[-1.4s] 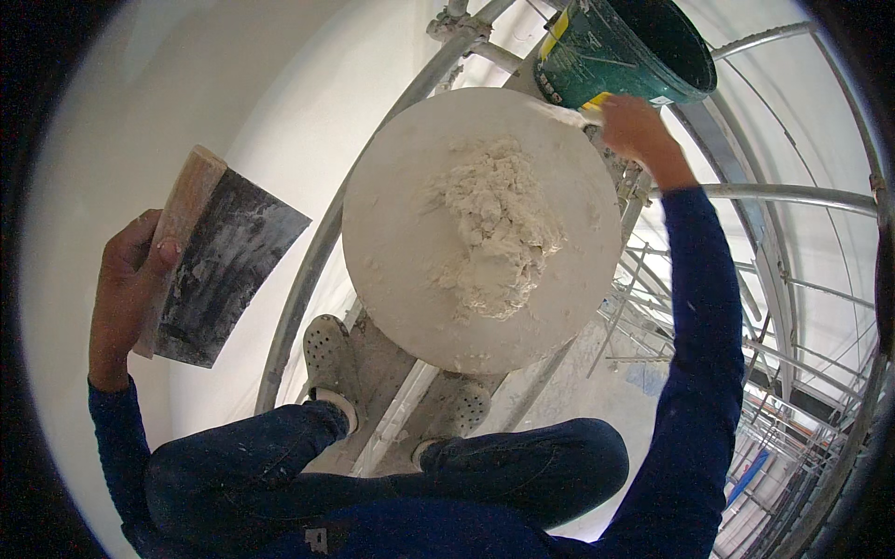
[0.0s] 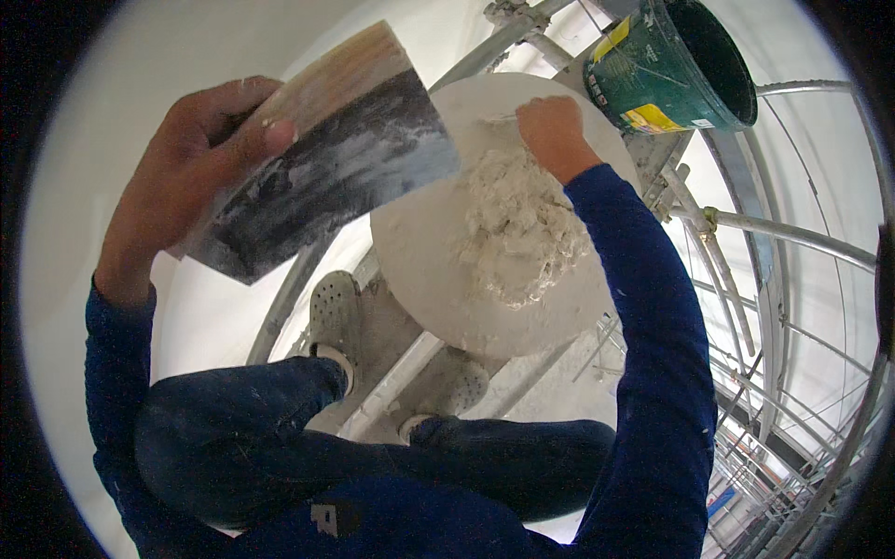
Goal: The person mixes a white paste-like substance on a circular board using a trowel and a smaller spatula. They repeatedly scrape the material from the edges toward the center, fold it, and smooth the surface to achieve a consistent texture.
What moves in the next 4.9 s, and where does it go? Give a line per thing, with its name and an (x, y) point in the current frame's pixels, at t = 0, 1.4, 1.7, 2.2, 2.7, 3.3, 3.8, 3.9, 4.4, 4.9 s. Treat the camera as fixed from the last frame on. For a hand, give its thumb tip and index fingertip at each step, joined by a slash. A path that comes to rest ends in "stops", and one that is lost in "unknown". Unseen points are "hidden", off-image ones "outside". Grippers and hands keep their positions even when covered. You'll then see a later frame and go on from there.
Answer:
wide steel scraper with wooden grip: (319, 157) (338, 151) (368, 150) (351, 147) (363, 149) (371, 162) (330, 167) (309, 167) (307, 150) (312, 144)
small pointed trowel: (501, 126) (508, 363) (488, 306) (536, 282) (563, 214) (594, 259) (614, 305) (607, 309) (511, 355) (525, 340)
mound of white plaster: (517, 226) (534, 244) (534, 246) (539, 236) (525, 226) (534, 231) stops
left hand: (288, 131)/(287, 113) (332, 101)/(323, 99) (365, 105)/(347, 95) (339, 101)/(330, 90) (357, 98)/(344, 84) (360, 104)/(345, 103) (333, 112)/(316, 114) (310, 114)/(299, 111) (299, 119)/(298, 92) (314, 90)/(302, 81)
right hand: (533, 124)/(539, 128) (515, 398)/(512, 406) (479, 324)/(477, 329) (532, 312)/(528, 308) (582, 233)/(584, 236) (606, 296)/(610, 283) (626, 335)/(607, 342) (619, 340)/(600, 346) (511, 394)/(496, 397) (521, 371)/(514, 373)

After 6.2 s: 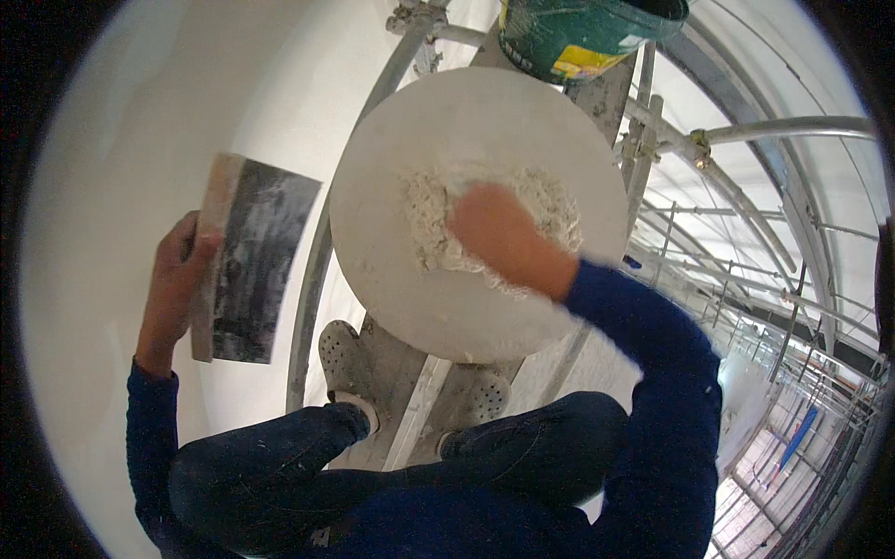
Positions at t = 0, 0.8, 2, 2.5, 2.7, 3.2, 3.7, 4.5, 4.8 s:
wide steel scraper with wooden grip: (252, 259) (579, 227) (535, 218) (486, 190) (483, 182) (556, 194) (468, 201) (435, 259) (277, 207)
small pointed trowel: (454, 193) (555, 254) (571, 233) (626, 231) (566, 256) (530, 259) (634, 243) (524, 221) (546, 264)
mound of white plaster: (489, 224) (546, 250) (546, 250) (546, 250) (539, 239) (543, 241) (568, 260) (568, 260) (527, 239)
left hand: (220, 235)/(218, 227) (554, 258)/(546, 224) (536, 226)/(518, 205) (501, 161)/(468, 151) (492, 143)/(467, 132) (571, 197)/(542, 174) (464, 151)/(449, 154) (437, 230)/(445, 260) (281, 146)/(267, 172)
right hand: (469, 217)/(472, 214) (561, 284)/(556, 291) (563, 294)/(575, 273) (624, 305)/(623, 293) (574, 304)/(579, 293) (533, 298)/(545, 272) (612, 331)/(629, 295) (531, 295)/(544, 266) (556, 315)/(555, 308)

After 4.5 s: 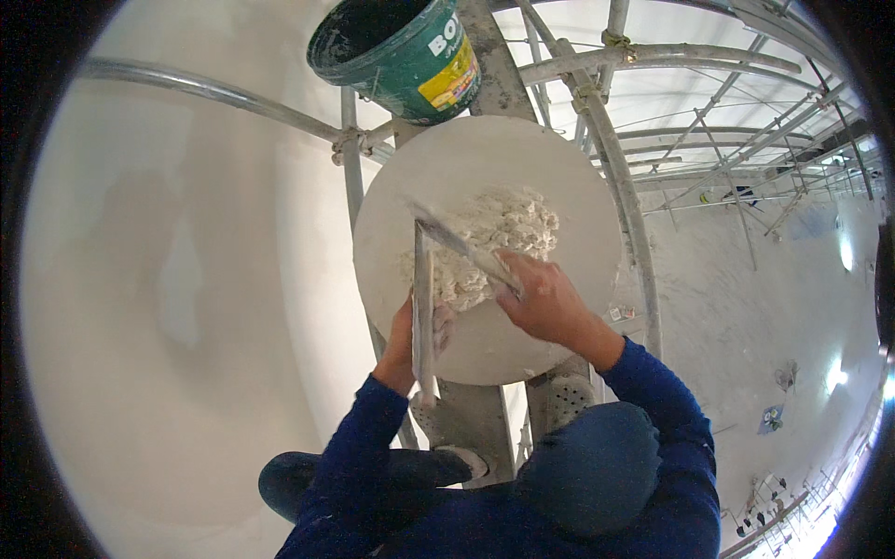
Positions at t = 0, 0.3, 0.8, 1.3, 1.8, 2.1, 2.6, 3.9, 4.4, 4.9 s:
wide steel scraper with wooden grip: (424, 307) (302, 325) (300, 318) (262, 332) (256, 337) (268, 345) (264, 358) (265, 381) (267, 363) (272, 332)
small pointed trowel: (454, 242) (520, 259) (567, 292) (451, 245) (458, 271) (599, 235) (490, 230) (459, 180) (457, 267) (548, 242)
mound of white plaster: (487, 246) (479, 251) (488, 250) (464, 251) (480, 248) (484, 251) (466, 261) (488, 253) (455, 270) (462, 275)
left hand: (410, 287)/(433, 304) (279, 291)/(290, 308) (281, 297)/(266, 292) (238, 315)/(222, 305) (232, 324)/(212, 314) (243, 330)/(224, 321) (238, 343)/(220, 335) (240, 379)/(221, 374) (248, 368)/(225, 355) (248, 327)/(231, 311)
right hand: (503, 292)/(499, 262) (556, 295)/(557, 289) (583, 325)/(586, 324) (476, 289)/(480, 283) (494, 282)/(489, 270) (646, 236)/(645, 244) (511, 228)/(512, 214) (479, 164)/(477, 158) (487, 281)/(478, 272) (587, 283)/(586, 262)

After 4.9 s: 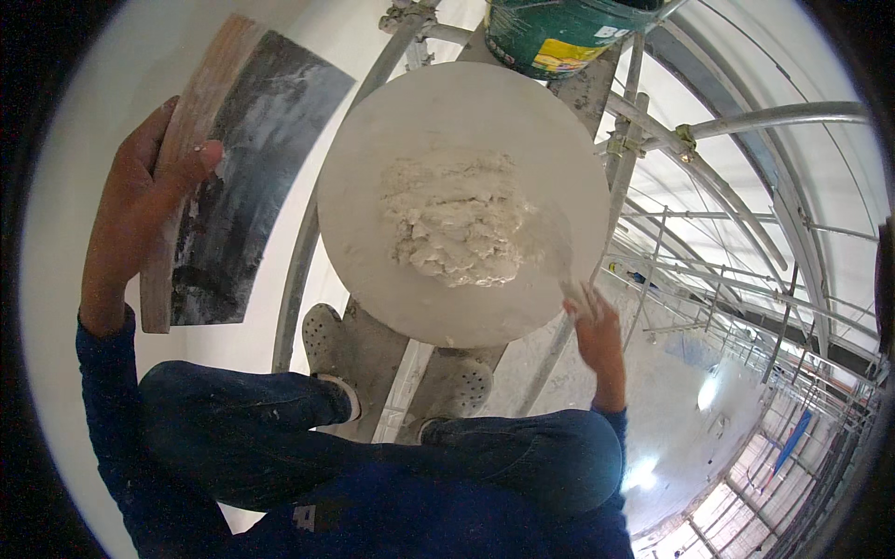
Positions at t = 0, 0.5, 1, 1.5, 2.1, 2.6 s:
wide steel scraper with wooden grip: (235, 170) (240, 172) (228, 176) (238, 176) (253, 177) (227, 182)
small pointed trowel: (554, 249) (504, 250) (509, 170) (487, 196) (462, 268) (529, 173)
mound of white plaster: (453, 221) (458, 208) (448, 206) (451, 204) (463, 199) (454, 186)
left hand: (214, 149)/(192, 111) (219, 145)/(196, 104) (202, 153)/(178, 110) (217, 143)/(199, 98) (233, 142)/(215, 96) (207, 138)/(187, 94)
right hand: (567, 304)/(572, 286) (516, 284)/(500, 271) (523, 199)/(527, 181) (541, 237)/(538, 212) (473, 302)/(468, 293) (542, 233)/(543, 206)

